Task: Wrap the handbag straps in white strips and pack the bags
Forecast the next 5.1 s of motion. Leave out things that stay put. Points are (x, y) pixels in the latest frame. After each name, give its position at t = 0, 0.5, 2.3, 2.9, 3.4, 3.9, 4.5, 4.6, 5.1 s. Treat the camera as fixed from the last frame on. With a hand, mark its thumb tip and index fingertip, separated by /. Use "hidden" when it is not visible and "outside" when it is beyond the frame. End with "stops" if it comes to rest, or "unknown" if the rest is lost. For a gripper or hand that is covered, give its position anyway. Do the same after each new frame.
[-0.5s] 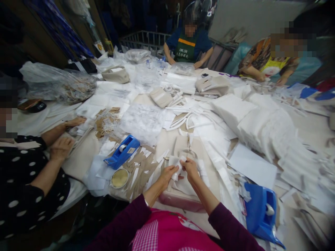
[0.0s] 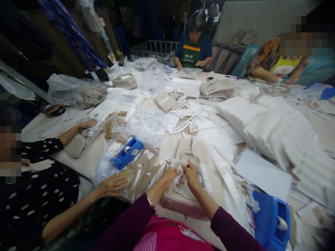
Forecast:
white wrapping strip: (178, 171) (183, 170) (185, 172) (180, 172) (179, 172) (179, 172) (179, 173) (177, 173) (175, 171)

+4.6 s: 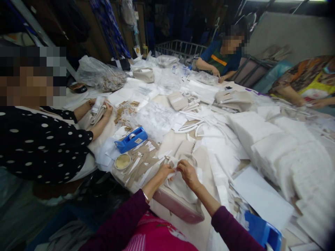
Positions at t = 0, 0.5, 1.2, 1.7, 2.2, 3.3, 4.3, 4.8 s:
white wrapping strip: (174, 169) (172, 167) (172, 167) (171, 168) (172, 169) (182, 168) (178, 169) (175, 168)
left hand: (177, 170)/(174, 174) (176, 168)/(174, 172) (177, 169)/(175, 172) (177, 169)/(175, 171) (173, 169)/(173, 169) (182, 172)/(177, 166) (178, 170)/(174, 165) (178, 171)/(177, 165)
right hand: (180, 168)/(178, 172) (177, 165)/(176, 165) (176, 165)/(173, 165) (174, 167)/(174, 168) (180, 169)/(172, 170) unknown

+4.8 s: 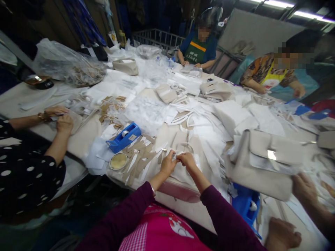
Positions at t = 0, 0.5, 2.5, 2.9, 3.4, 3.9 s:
beige handbag with wrapped straps: (264, 164) (264, 164) hidden (207, 126) (153, 106) (153, 108)

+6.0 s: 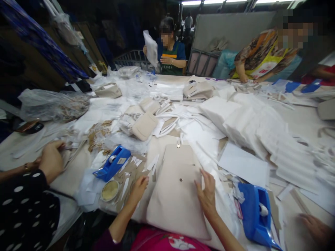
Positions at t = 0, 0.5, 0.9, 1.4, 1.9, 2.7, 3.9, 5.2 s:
beige flap handbag: (177, 192) (177, 194) (178, 189) (177, 193) (174, 191) (182, 193) stops
thin white foam sheet: hidden hidden hidden hidden hidden (196, 148) (207, 154) (205, 149)
left hand: (151, 179)/(150, 182) (166, 167)/(162, 169) (162, 167)/(161, 169) (198, 166)/(199, 163) (196, 163)/(194, 161) (163, 169)/(160, 165) (181, 177)/(185, 168) (183, 179)/(184, 169)
right hand: (195, 181)/(197, 172) (193, 172)/(195, 168) (192, 166)/(191, 161) (194, 171)/(197, 164) (198, 194)/(200, 196) (190, 169)/(188, 164) (209, 161)/(207, 156) (215, 147)/(215, 151)

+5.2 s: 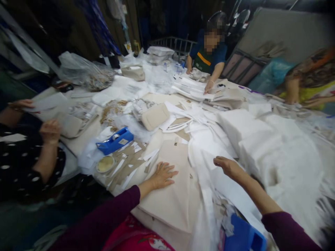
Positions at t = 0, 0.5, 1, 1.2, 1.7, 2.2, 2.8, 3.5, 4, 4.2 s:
thin white foam sheet: (208, 164) (173, 159) (162, 177) (164, 175) (168, 176) (168, 175) (169, 173) stops
left hand: (174, 184)/(178, 174) (170, 177)/(175, 170) (163, 165)/(160, 154) (162, 167)/(160, 153) (163, 164)/(159, 152) (159, 163)/(155, 152) (167, 163)/(172, 162) (172, 167)/(169, 161) stops
right hand: (221, 165)/(219, 170) (167, 167)/(168, 169) (162, 164)/(157, 163) (169, 165)/(163, 157) (173, 172)/(169, 160) (167, 177)/(165, 165) (168, 175)/(167, 165) (175, 172)/(178, 165) (176, 169)/(178, 164) (177, 168)/(178, 164)

